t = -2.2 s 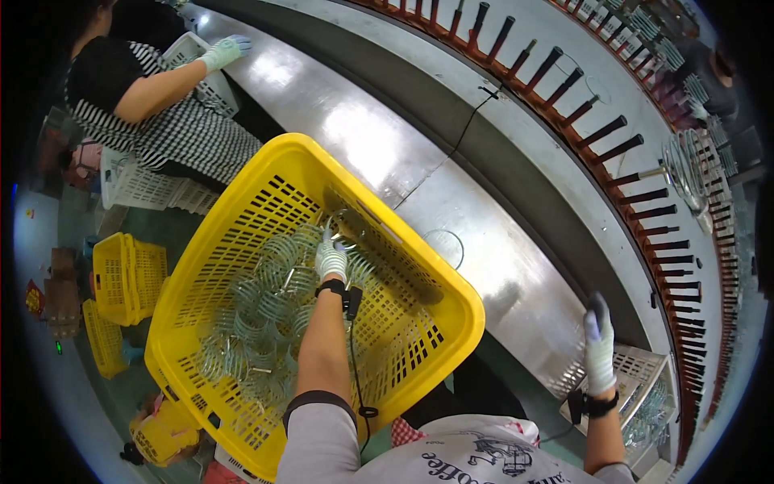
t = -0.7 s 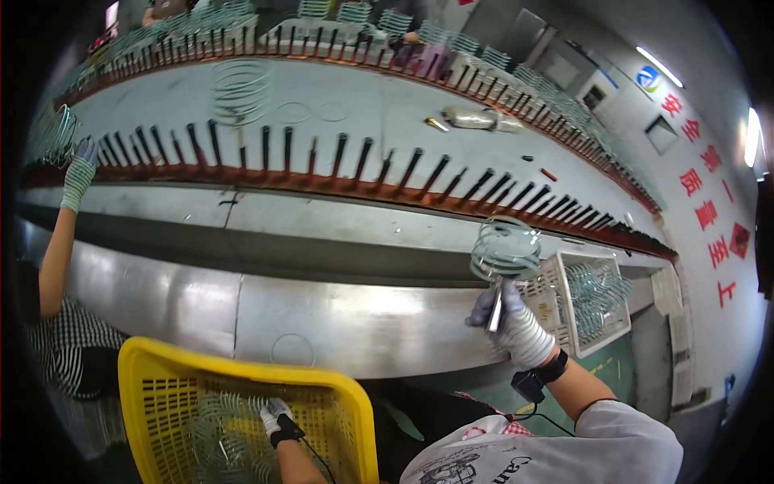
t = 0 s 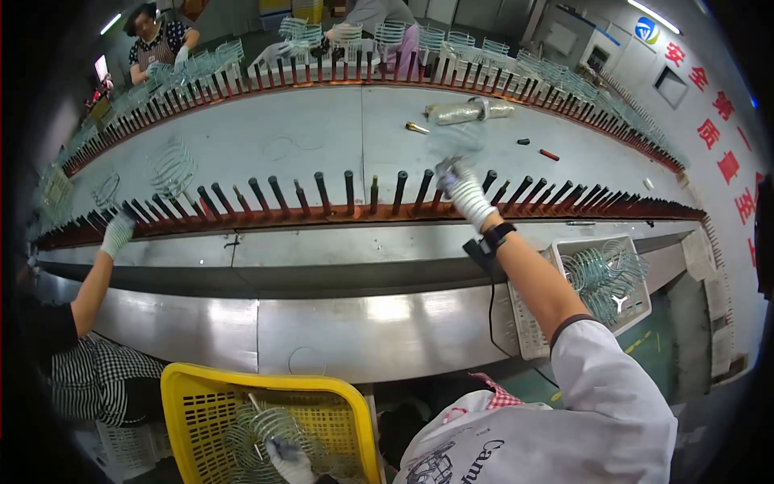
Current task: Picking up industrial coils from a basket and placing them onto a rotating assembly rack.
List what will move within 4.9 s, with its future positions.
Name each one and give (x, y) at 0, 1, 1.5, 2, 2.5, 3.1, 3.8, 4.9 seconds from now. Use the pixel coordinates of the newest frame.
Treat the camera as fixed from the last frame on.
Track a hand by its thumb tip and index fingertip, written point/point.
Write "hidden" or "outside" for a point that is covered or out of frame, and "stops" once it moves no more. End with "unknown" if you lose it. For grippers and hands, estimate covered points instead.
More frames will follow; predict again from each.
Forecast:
pale green wire coil with metal stem: (453, 145) (468, 312) (531, 285) (531, 285) (531, 285) (589, 297) (654, 260) (691, 238)
pale green wire coil with metal stem: (271, 436) (489, 323) (554, 292) (554, 151) (563, 155) stops
left hand: (265, 443)/(272, 438) (412, 344)/(415, 345) (500, 318)/(488, 324) (543, 340)/(525, 325) (549, 385)/(531, 380) (605, 309)/(593, 303) (653, 285)/(647, 275) (674, 271)/(670, 265)
right hand: (445, 162)/(443, 164) (486, 317)/(484, 313) (498, 315)/(488, 291) (516, 186)/(512, 177) (568, 250)/(564, 246) (588, 303)/(581, 295) (654, 271)/(649, 288) (676, 254)/(680, 267)

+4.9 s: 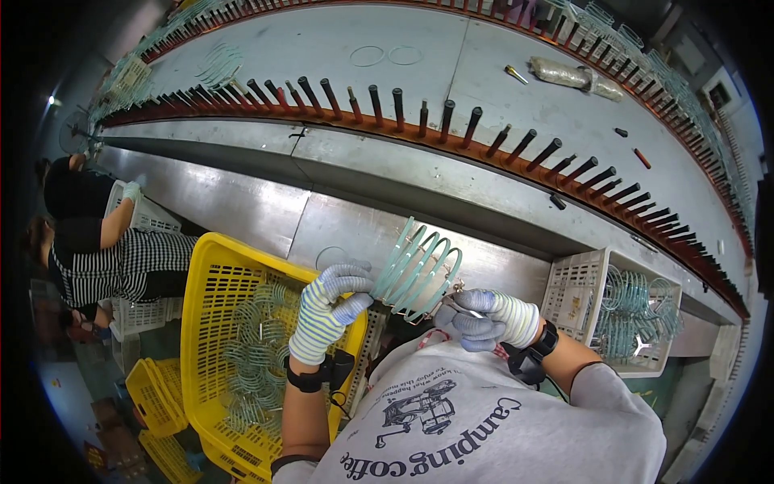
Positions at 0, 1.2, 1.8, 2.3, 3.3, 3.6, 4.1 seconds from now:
pale green wire coil with metal stem: (417, 271) (725, 243) (701, 189) hidden hidden hidden hidden
pale green wire coil with metal stem: hidden hidden hidden (387, 401) (442, 454) (469, 466) hidden
pale green wire coil with metal stem: hidden hidden hidden hidden (347, 457) (343, 439) hidden
left hand: (369, 300)/(368, 282) (461, 328)/(451, 303) (376, 419)/(366, 410) (380, 384)/(377, 389) (435, 442)/(428, 437) (342, 435)/(332, 433) (376, 436)/(379, 434)
right hand: (462, 293)/(440, 325) (634, 191)/(627, 180) (612, 170)/(611, 154) (624, 342)/(622, 320) (468, 425)/(462, 411) (502, 425)/(509, 415) (692, 397)/(678, 391)

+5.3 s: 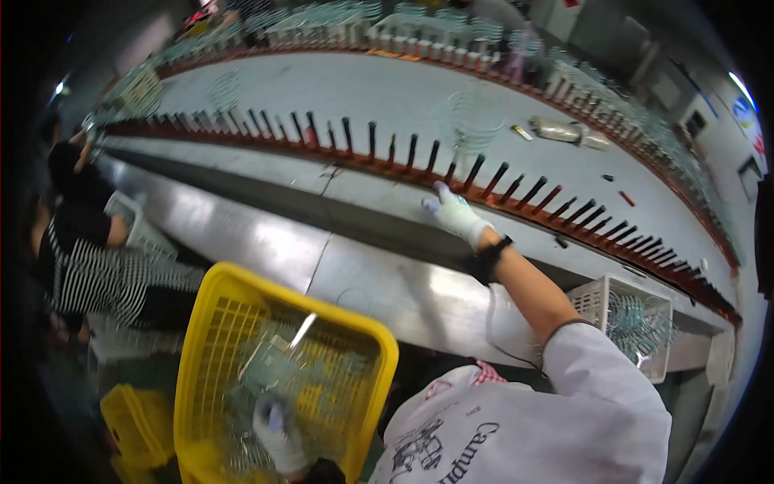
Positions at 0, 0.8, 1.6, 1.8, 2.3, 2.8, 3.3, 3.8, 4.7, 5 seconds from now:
pale green wire coil with metal stem: (276, 367) (564, 320) (673, 207) (658, 196) (634, 181) (595, 188) stops
pale green wire coil with metal stem: hidden hidden hidden hidden (407, 396) (388, 398) (399, 412) (479, 448) (706, 326) (701, 239)
pale green wire coil with metal stem: hidden hidden hidden hidden (432, 389) (432, 389) (432, 389) (440, 398) (453, 412) (461, 418)
left hand: (276, 408)/(282, 408) (460, 354)/(445, 332) (407, 428)/(396, 415) (408, 425)/(395, 413) (377, 428)/(374, 423) (399, 401)/(392, 398) (391, 425)/(388, 420) (432, 475)/(434, 462) (446, 408)/(441, 408) (447, 430)/(444, 429)
right hand: (424, 202)/(438, 183) (535, 331)/(523, 319) (620, 211)/(617, 208) (607, 203)/(601, 201) (598, 186)/(594, 182) (580, 278)/(576, 259) (550, 386)/(540, 373) (507, 443)/(494, 439) (683, 317)/(670, 315) (670, 234)/(662, 237)

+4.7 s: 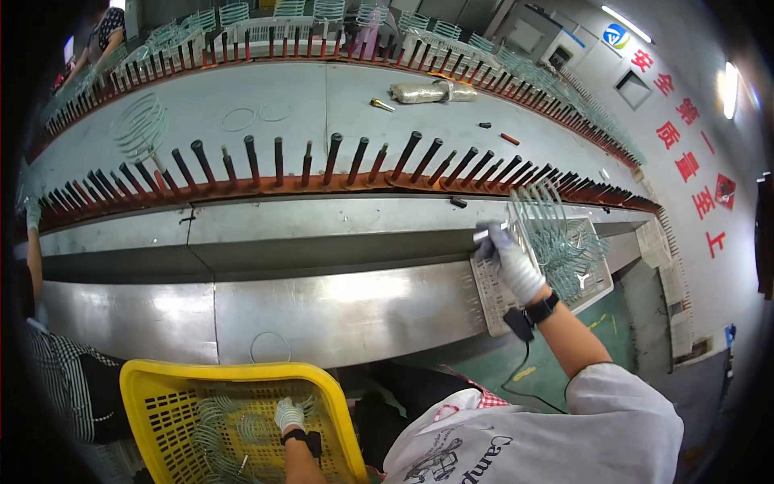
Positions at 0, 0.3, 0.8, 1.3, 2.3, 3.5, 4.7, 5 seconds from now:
pale green wire coil with metal stem: (541, 221) (492, 128) (442, 104) (473, 111) (473, 111) (473, 111) hidden hidden
pale green wire coil with metal stem: (298, 409) (285, 412) (384, 443) (500, 350) (603, 290) (628, 219) (567, 136) (585, 110)
left hand: (295, 407)/(291, 408) (286, 427)/(284, 427) outside/(354, 481) (488, 408)/(479, 401) (599, 306)/(592, 307) (634, 278)/(616, 275) (640, 357)/(626, 364) (634, 382)/(621, 388)
right hand: (498, 224)/(480, 231) (444, 142)/(438, 151) (408, 149)/(411, 147) (493, 342)/(460, 336) (591, 303)/(574, 302) (626, 238)/(624, 245) (556, 167)/(552, 157) (572, 144)/(565, 138)

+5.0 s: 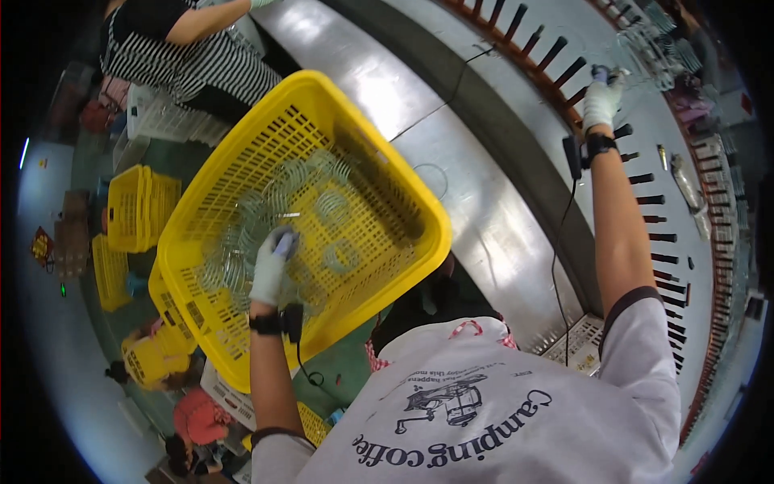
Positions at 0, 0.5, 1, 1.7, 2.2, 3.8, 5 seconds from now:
pale green wire coil with metal stem: (342, 255) (344, 251) (331, 220) (497, 345) (535, 394) (745, 217) hidden
left hand: (289, 237)/(292, 230) (343, 250)/(337, 253) (320, 237)/(320, 235) (434, 381)/(433, 357) (483, 429)/(476, 414) outside/(400, 479) (327, 417)/(323, 413)
right hand: (596, 71)/(603, 71) (560, 111)/(558, 97) (474, 264)/(476, 242) (519, 351)/(505, 328) (548, 377)/(532, 358) (711, 254)/(718, 241) outside

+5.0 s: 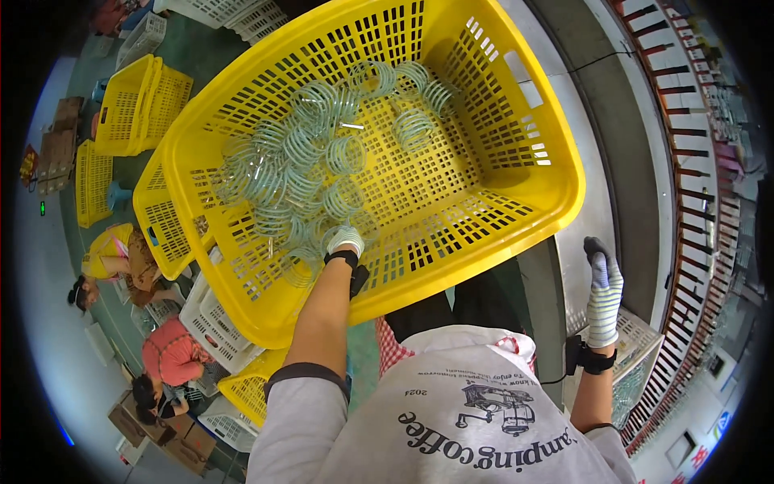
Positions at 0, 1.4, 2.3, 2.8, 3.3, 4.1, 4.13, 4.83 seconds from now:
pale green wire coil with metal stem: (339, 234) (198, 163) (740, 268) (732, 153) hidden hidden hidden hidden
pale green wire coil with metal stem: hidden hidden hidden hidden (450, 158) (623, 224) (626, 227) (736, 343)
pale green wire coil with metal stem: hidden hidden hidden hidden (383, 82) (681, 172) (679, 174) (569, 236)
left hand: (354, 243)/(349, 244) (313, 248)/(317, 253) (221, 196)/(217, 193) (226, 195)/(217, 181) (329, 126)/(312, 105) (698, 178)/(669, 123) (696, 183)/(666, 128) (547, 287)/(515, 239)
right hand: (598, 253)/(592, 239) (402, 224)/(409, 165) (695, 247)/(687, 233) (700, 138)/(694, 141) (654, 130)/(634, 122) (615, 287)/(607, 257) (620, 289)/(613, 259) (729, 318)/(729, 308)

